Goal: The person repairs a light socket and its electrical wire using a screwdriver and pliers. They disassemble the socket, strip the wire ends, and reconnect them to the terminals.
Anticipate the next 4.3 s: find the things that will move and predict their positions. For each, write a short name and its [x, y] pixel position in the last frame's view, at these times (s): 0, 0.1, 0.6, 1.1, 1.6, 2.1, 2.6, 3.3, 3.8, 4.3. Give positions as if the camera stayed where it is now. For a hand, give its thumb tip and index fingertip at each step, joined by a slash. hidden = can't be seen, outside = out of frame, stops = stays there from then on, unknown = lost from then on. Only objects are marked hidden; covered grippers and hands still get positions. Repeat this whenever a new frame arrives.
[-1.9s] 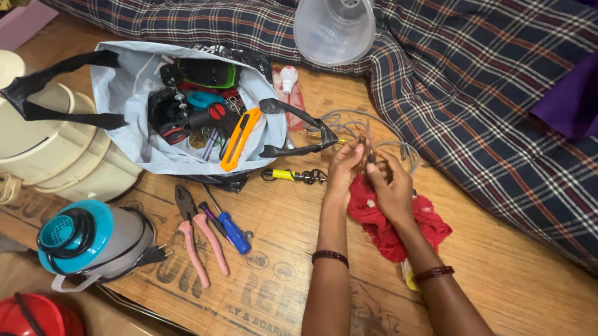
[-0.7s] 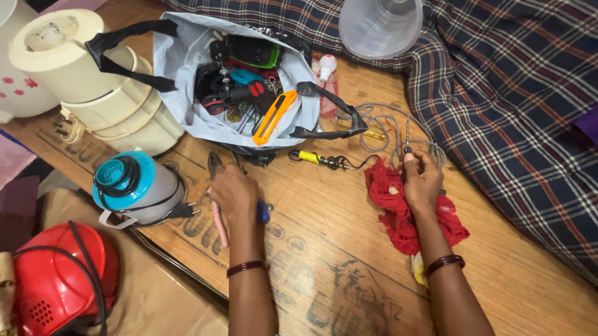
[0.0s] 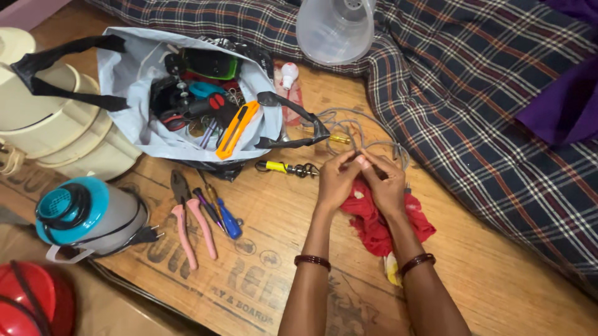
black-handled screwdriver: [360, 157] [355, 155] [335, 148] [355, 160] [374, 171] [381, 173] [371, 173] [376, 175] [379, 176] [347, 137]
red cloth rag: [381, 218] [381, 218] [369, 212] [379, 195] [378, 195] [385, 196] [379, 196] stops
left hand: [361, 160]/[361, 152] [357, 155]/[358, 152] [327, 134]/[345, 135] [362, 158]/[366, 152] [376, 180]/[372, 171] [377, 172]/[384, 173] [369, 165]/[376, 168] [375, 171]/[373, 165] [374, 173]/[378, 182] [343, 143]/[345, 140]
right hand: [362, 164]/[363, 151] [359, 169]/[360, 154] [348, 222]/[343, 201] [385, 156]/[384, 149] [396, 152]/[389, 150] [413, 150]/[409, 147] [394, 151]/[389, 152] [386, 154]/[383, 152] [414, 152]/[397, 157] [399, 157]/[389, 153]

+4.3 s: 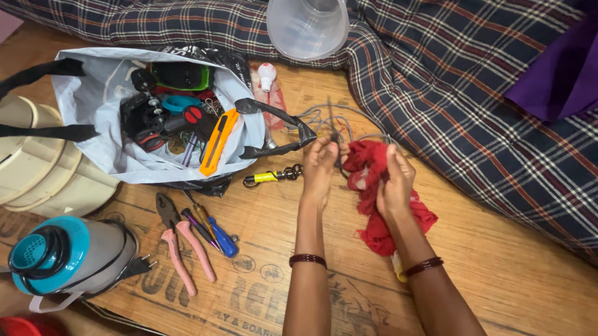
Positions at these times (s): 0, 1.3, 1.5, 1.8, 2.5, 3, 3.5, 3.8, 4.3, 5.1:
black-handled screwdriver: [335, 138] [352, 159] [349, 157] [353, 158] [341, 148] [344, 157] [356, 161] [348, 159] [349, 151] [339, 166]
red cloth rag: [376, 194] [373, 206] [374, 206] [375, 207] [373, 205] [373, 204] [376, 206] [375, 207] [375, 205] [373, 200]
left hand: [331, 145]/[334, 141] [346, 147]/[349, 148] [345, 148]/[350, 146] [351, 150]/[357, 151] [345, 146]/[345, 140] [340, 147]/[341, 141] [354, 153]/[359, 150] [343, 152]/[344, 147] [337, 144]/[346, 141] [336, 146]/[344, 149]
right hand: [391, 152]/[380, 150] [368, 164]/[353, 167] [370, 174]/[355, 168] [366, 160]/[360, 175] [352, 171]/[353, 159] [366, 164]/[355, 164] [367, 159]/[364, 163] [367, 160]/[358, 161] [375, 168]/[374, 155] [383, 150]/[371, 154]

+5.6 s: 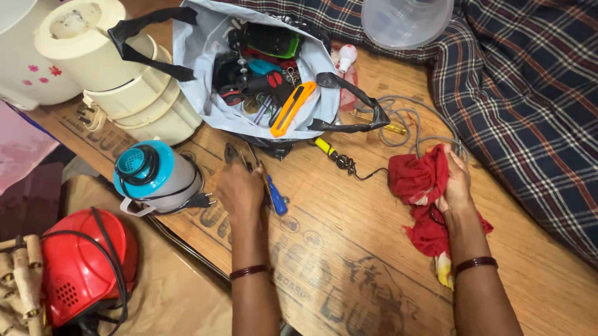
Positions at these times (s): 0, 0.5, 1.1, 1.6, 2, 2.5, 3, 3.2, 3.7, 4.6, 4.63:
black-handled screwdriver: [324, 167] [258, 182] stops
yellow tester screwdriver: [393, 129] [393, 129] [406, 131] [420, 133] [425, 151] [432, 171] [429, 170] [428, 169] [428, 165] [426, 139] [425, 139]
red cloth rag: [423, 196] [426, 194] [431, 195] [435, 191] [438, 192] [442, 190] [437, 189] [438, 191] [455, 182] [430, 199] [430, 199]
left hand: [260, 168]/[242, 163] [319, 154]/[322, 152] [393, 124]/[378, 121] [416, 150]/[407, 135] [434, 168]/[432, 160] [434, 165]/[442, 166] [437, 166]/[431, 156] [432, 164]/[436, 162] [427, 159]/[433, 166] [425, 137]/[425, 137] [424, 137]/[425, 137]
right hand: [449, 147]/[433, 152] [457, 145]/[440, 149] [464, 144]/[444, 150] [475, 142]/[455, 136] [442, 149]/[450, 134] [470, 144]/[470, 135] [440, 148]/[456, 133] [460, 141]/[468, 133] [511, 142]/[487, 133] [439, 143]/[422, 145] [439, 142]/[421, 146]

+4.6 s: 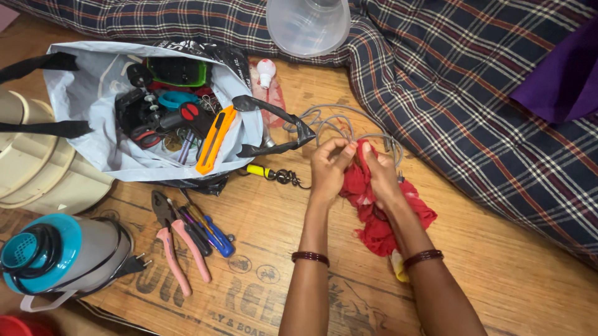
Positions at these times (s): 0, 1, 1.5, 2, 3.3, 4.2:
yellow tester screwdriver: [353, 147] [341, 152] [347, 153] [355, 158] stops
left hand: [352, 147]/[352, 146] [349, 149]/[353, 142] [342, 143]/[340, 132] [351, 149]/[353, 148] [346, 148]/[346, 143] [346, 147]/[352, 142]
right hand: [366, 148]/[352, 153] [356, 153]/[350, 168] [353, 175]/[352, 157] [368, 154]/[357, 156] [365, 155]/[355, 160] [364, 154]/[353, 153]

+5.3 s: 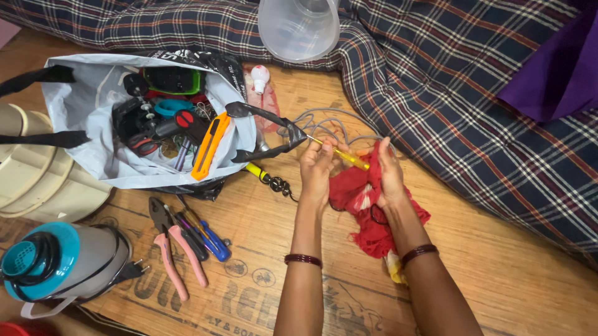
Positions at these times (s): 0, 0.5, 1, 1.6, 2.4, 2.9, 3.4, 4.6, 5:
yellow tester screwdriver: [345, 156] [339, 150] [348, 160] [333, 154] [338, 179] [160, 222] hidden [172, 250] [172, 250]
small lavender light bulb: hidden hidden hidden hidden hidden hidden hidden [318, 151] [346, 163]
left hand: [328, 141]/[334, 142] [350, 150]/[352, 142] [346, 150]/[353, 146] [323, 143]/[332, 142] [337, 153]/[341, 159] [171, 222]/[164, 223] [178, 217]/[165, 211] [307, 160]/[306, 151] [335, 154]/[335, 154]
right hand: [388, 140]/[364, 150] [353, 165]/[348, 153] [358, 153]/[346, 154] [361, 178]/[343, 150] [375, 147]/[349, 156] [367, 150]/[350, 155] [370, 152]/[356, 155] [393, 143]/[368, 138] [371, 149]/[355, 143]

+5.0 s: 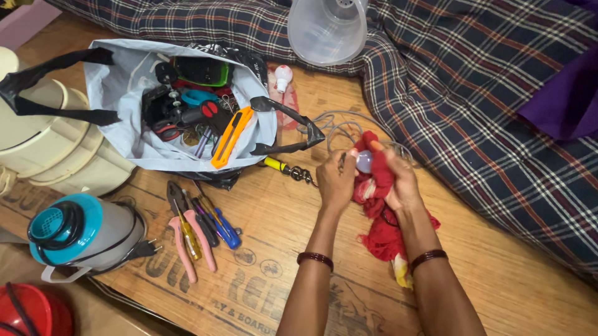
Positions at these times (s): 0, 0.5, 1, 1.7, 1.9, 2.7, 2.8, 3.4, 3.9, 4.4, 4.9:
red cloth rag: [378, 196] [381, 203] [379, 202] [380, 206] [378, 203] [379, 206] [379, 206] [382, 211] [382, 209] [385, 189] [382, 206]
small lavender light bulb: [363, 161] [365, 166] [369, 164] [369, 169] [372, 165] [369, 167] [369, 165] [364, 163] [374, 171] [363, 158] [369, 172]
left hand: [354, 152]/[354, 152] [365, 155]/[362, 158] [360, 156]/[361, 155] [367, 158]/[363, 158] [362, 154]/[361, 153] [369, 166]/[366, 159] [368, 163]/[365, 156] [369, 162]/[364, 160] [363, 161]/[366, 158] [351, 153]/[350, 149] [365, 167]/[363, 159]
right hand: [390, 151]/[373, 143] [373, 157]/[374, 153] [385, 147]/[375, 148] [380, 156]/[372, 157] [385, 151]/[379, 154] [380, 150]/[372, 153] [386, 144]/[376, 156] [381, 156]/[375, 156] [384, 150]/[372, 162] [419, 145]/[398, 138] [372, 161]/[374, 154]

